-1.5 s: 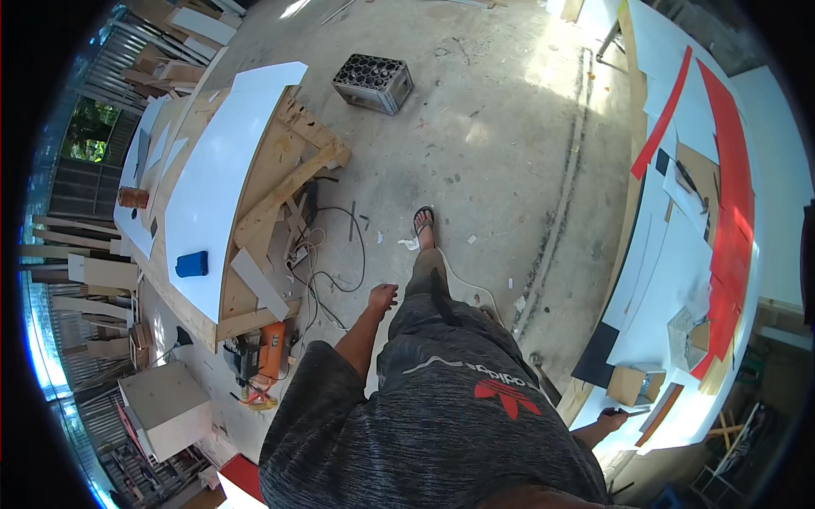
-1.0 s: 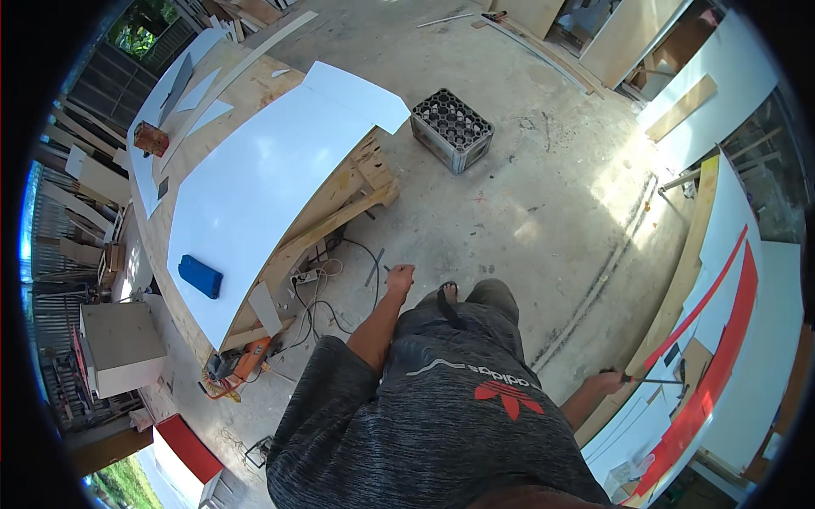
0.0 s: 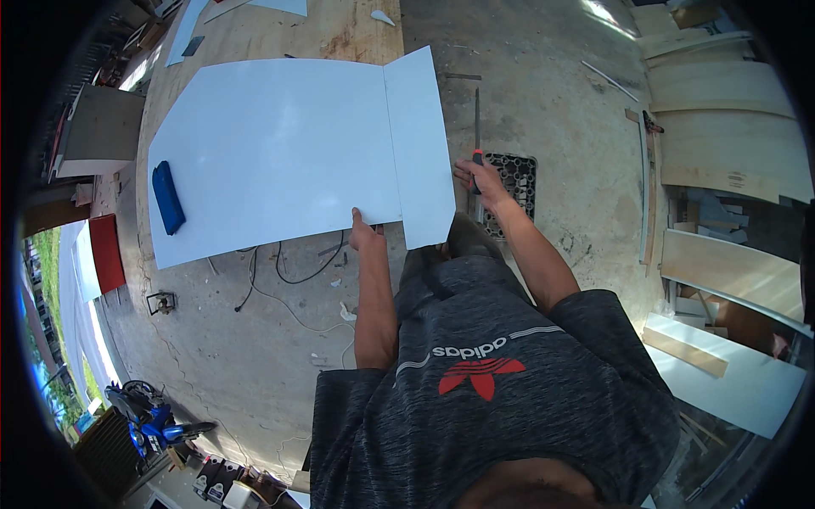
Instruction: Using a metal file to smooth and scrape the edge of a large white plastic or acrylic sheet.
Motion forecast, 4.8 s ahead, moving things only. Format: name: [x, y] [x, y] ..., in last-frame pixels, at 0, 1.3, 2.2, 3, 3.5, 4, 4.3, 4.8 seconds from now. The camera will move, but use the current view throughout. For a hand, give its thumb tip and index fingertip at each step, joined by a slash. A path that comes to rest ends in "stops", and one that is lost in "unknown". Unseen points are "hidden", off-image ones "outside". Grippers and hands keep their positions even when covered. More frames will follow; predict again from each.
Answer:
metal file with red and black handle: [478, 137] [484, 149] [528, 96] [474, 110] [512, 102] [496, 150] [496, 151] [517, 170]
large white plastic sheet: [306, 150] [314, 163] [324, 173] [326, 170] [330, 179] [333, 187] [326, 186] [344, 173]
left hand: [351, 205]/[357, 209] [372, 242]/[374, 242] [358, 256]/[336, 274] [426, 108]/[385, 97] [360, 178]/[336, 186] [324, 243]/[328, 267] [323, 245]/[322, 264] [343, 251]/[340, 268]
right hand: [458, 158]/[460, 162] [469, 166]/[467, 164] [519, 120]/[523, 130] [493, 118]/[485, 126] [491, 116]/[504, 117] [468, 137]/[470, 142] [467, 139]/[469, 145] [492, 154]/[493, 158]

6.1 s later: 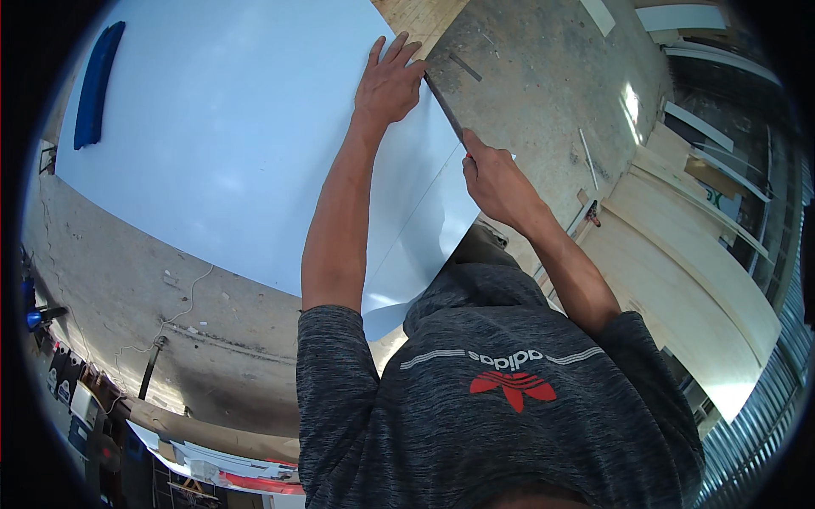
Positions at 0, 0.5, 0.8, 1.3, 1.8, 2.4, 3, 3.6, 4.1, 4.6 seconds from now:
metal file with red and black handle: [452, 121] [488, 130] [469, 135] [463, 129] [468, 136] [466, 130] [452, 114] [454, 123] [459, 129] [464, 134]
left hand: [416, 72]/[425, 65] [425, 70]/[432, 51] [423, 66]/[432, 50] [423, 77]/[432, 75] [424, 83]/[433, 80] [429, 85]/[434, 79] [427, 85]/[432, 82] [433, 95]/[430, 93] [438, 105]/[434, 103] [433, 117]/[444, 109]
right hand: [467, 162]/[466, 150] [499, 142]/[490, 133] [467, 156]/[464, 145] [469, 151]/[468, 141] [478, 159]/[478, 160] [473, 147]/[473, 144] [460, 130]/[456, 115] [468, 152]/[464, 136] [475, 158]/[470, 138] [476, 155]/[471, 137]

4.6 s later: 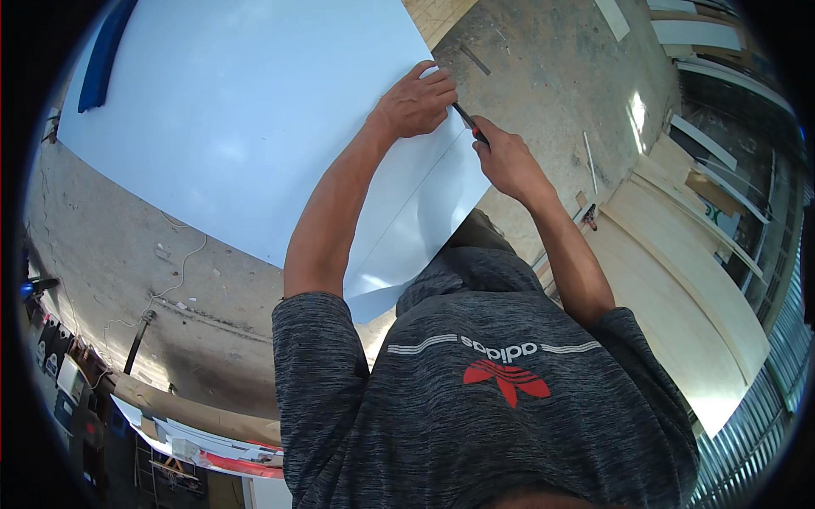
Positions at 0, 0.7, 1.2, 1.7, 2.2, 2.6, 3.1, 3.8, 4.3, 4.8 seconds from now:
metal file with red and black handle: [469, 122] [469, 125] [463, 125] [462, 124] [465, 141] [474, 146] [466, 144] [467, 153] [470, 164] [468, 161]
left hand: [439, 103]/[450, 97] [451, 109]/[449, 103] [446, 111]/[446, 106] [451, 118]/[444, 111] [443, 126]/[447, 122] [449, 127]/[460, 120] [447, 128]/[454, 122] [448, 134]/[451, 129] [455, 149]/[450, 144] [453, 152]/[464, 134]
right hand: [479, 143]/[476, 126] [484, 152]/[477, 133] [479, 150]/[471, 132] [475, 152]/[468, 133] [478, 174]/[473, 153] [488, 182]/[483, 158] [479, 170]/[475, 151] [479, 184]/[474, 159] [482, 198]/[478, 174] [480, 185]/[475, 165]

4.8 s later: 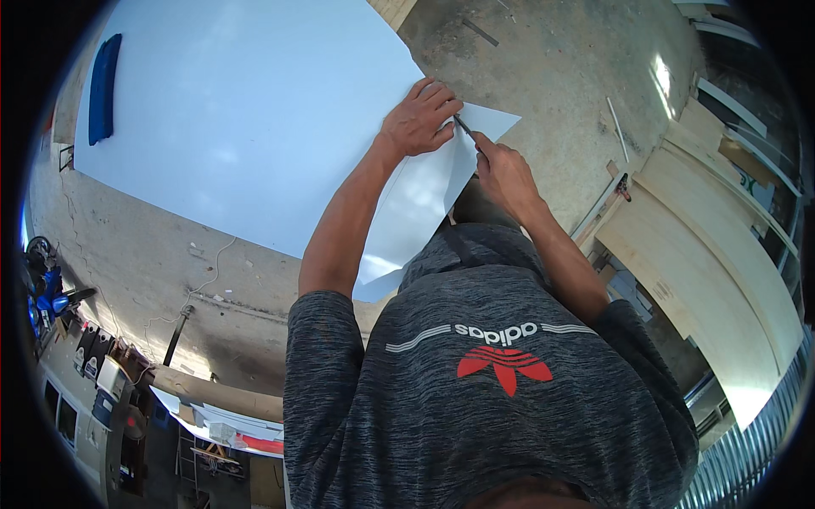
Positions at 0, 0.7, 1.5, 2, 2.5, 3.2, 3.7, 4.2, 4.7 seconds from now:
metal file with red and black handle: [467, 131] [479, 145] [488, 138] [478, 150] [479, 157] [481, 166] [516, 144] [514, 155] [442, 124]
left hand: [450, 125]/[459, 104] [452, 128]/[459, 112] [454, 125]/[466, 101] [454, 133]/[457, 121] [457, 146]/[461, 136] [461, 154]/[463, 143] [464, 158]/[457, 144] [474, 212]/[474, 211] [389, 86]/[369, 53]
right hand: [481, 155]/[476, 135] [498, 182]/[491, 158] [507, 169]/[500, 147] [494, 181]/[488, 159] [496, 191]/[492, 170] [498, 198]/[494, 181] [522, 176]/[524, 160] [513, 186]/[517, 169] [461, 174]/[459, 149]

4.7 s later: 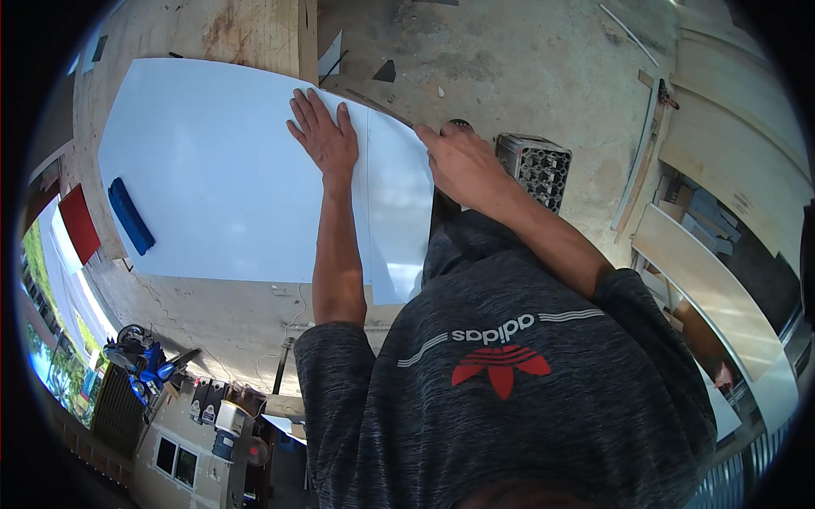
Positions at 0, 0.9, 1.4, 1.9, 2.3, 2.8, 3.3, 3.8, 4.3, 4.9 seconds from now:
metal file with red and black handle: [399, 118] [417, 103] [422, 104] [432, 111] [438, 117] [454, 128] [467, 133] [464, 130] [526, 81] [478, 86]
large white plastic sheet: [265, 176] [265, 176] [265, 176] [265, 176] [265, 176] [265, 176] [265, 176] [265, 176] [296, 190] [275, 179]
left hand: [344, 105]/[311, 88] [372, 91]/[344, 72] [377, 89]/[347, 69] [373, 90]/[344, 71] stops
right hand: [438, 157]/[429, 133] [437, 121]/[428, 107] [442, 120]/[433, 106] [462, 130]/[453, 118] [469, 140]/[457, 123] [483, 151]/[475, 137] [488, 152]/[480, 137] [491, 151]/[484, 139] [539, 99]/[536, 95] [501, 100]/[492, 97]

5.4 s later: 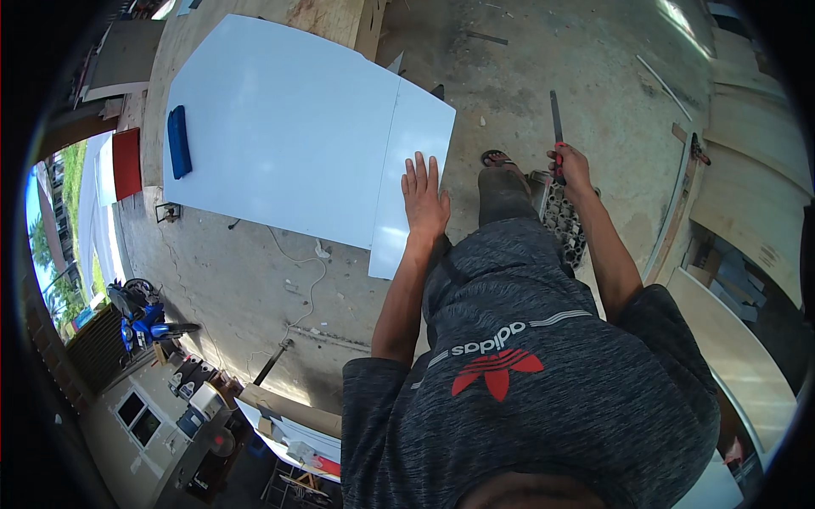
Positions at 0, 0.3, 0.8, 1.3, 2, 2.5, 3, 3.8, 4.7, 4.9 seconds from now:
metal file with red and black handle: [558, 132] [536, 200] [415, 187] [334, 206] [335, 200] [338, 201] [337, 201] [354, 203] [362, 206] [378, 209]
large white plastic sheet: [299, 134] [308, 156] [339, 157] [320, 127] stops
left hand: [444, 191]/[433, 158] [422, 220]/[397, 199] [391, 204]/[394, 203] [367, 197]/[372, 196] [312, 184]/[319, 178] [323, 183]/[330, 178] [316, 187]/[326, 180] [338, 183]/[349, 179] [354, 183]/[365, 178] [364, 183]/[378, 180]
right hand: [553, 146]/[548, 145] [533, 206]/[526, 204] [436, 226]/[437, 202] [358, 207]/[345, 197] [359, 204]/[338, 197] [358, 205]/[345, 198] [363, 204]/[343, 198] [378, 211]/[362, 203] [385, 214]/[373, 205] [406, 219]/[390, 209]

